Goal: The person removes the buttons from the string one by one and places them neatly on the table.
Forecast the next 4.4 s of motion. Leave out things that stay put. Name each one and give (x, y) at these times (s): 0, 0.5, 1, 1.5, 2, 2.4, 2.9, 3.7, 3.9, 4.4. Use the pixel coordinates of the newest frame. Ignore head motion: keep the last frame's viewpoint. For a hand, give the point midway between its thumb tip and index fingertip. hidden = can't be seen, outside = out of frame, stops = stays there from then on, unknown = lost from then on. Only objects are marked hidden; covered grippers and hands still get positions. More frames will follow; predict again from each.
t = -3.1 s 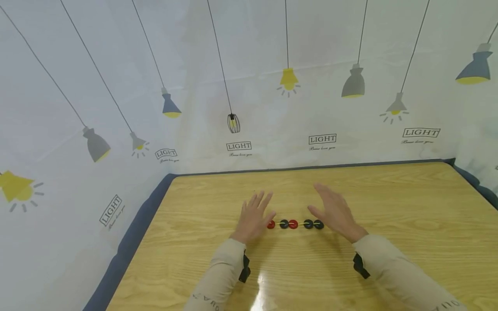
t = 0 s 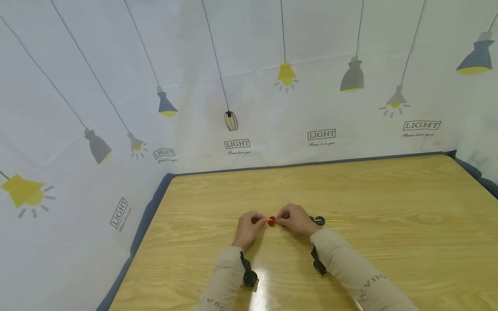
red button: (272, 221) (273, 217) (275, 216) (277, 215) (278, 213) (281, 213) (280, 211) (281, 211) (278, 212) (267, 212)
yellow string: (277, 220) (270, 216) (272, 215) (274, 214) (275, 212) (278, 213) stops
left hand: (266, 216) (267, 214) (270, 211) (272, 209) (273, 207) (276, 210) (280, 209) (281, 209) (279, 210) (270, 210)
right hand: (277, 217) (277, 213) (277, 213) (278, 212) (279, 212) (281, 210) (281, 207) (282, 208) (284, 208) (288, 208)

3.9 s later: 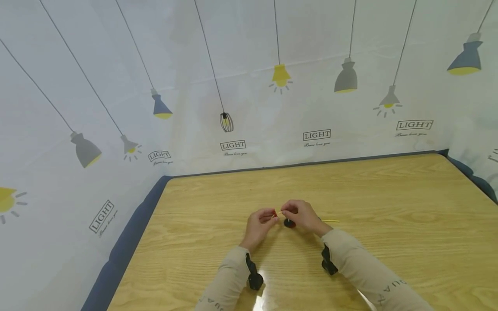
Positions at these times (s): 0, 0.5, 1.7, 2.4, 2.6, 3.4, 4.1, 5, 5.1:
red button: (275, 213) (264, 214) (255, 217) stops
left hand: (275, 211) (266, 211) (258, 211) (270, 208) (281, 211) (280, 211) (272, 217) (284, 214) (284, 213)

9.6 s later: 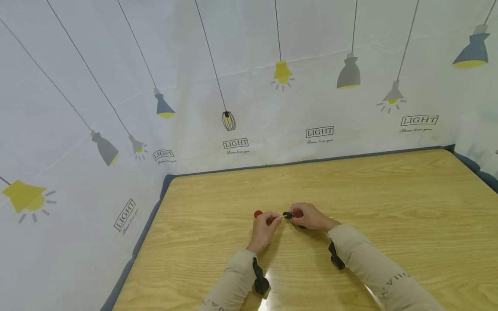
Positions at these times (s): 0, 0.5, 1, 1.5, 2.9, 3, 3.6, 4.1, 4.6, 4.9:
black button: (287, 215) (288, 216) (290, 221) (290, 217) (287, 217) (287, 217) (287, 216) (286, 215) (280, 216) (275, 216)

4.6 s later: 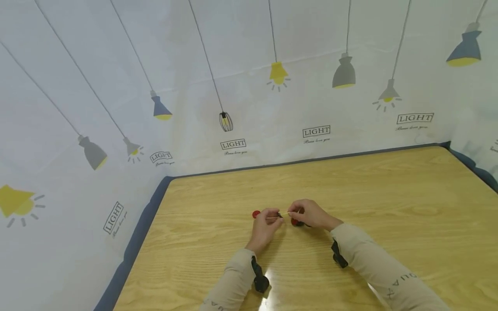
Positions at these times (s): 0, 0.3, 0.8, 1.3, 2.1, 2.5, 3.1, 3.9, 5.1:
black button: (279, 215) (273, 215) (265, 217) (254, 218) (244, 216) (245, 216) stops
yellow string: (285, 213) (282, 214) (279, 215) (276, 216) (277, 222) (277, 222) (277, 223) (278, 222) (288, 215)
left hand: (280, 211) (275, 211) (267, 214) (257, 215) (247, 213) (249, 213) (250, 213) (249, 212) (288, 214)

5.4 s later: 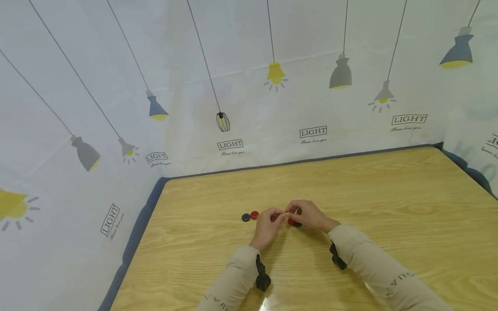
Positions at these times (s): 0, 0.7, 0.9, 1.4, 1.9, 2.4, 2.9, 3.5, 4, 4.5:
yellow string: (286, 213) (286, 214) (286, 215) (286, 219) stops
right hand: (285, 211) (288, 211) (287, 211) (287, 212) (287, 215) (287, 218) stops

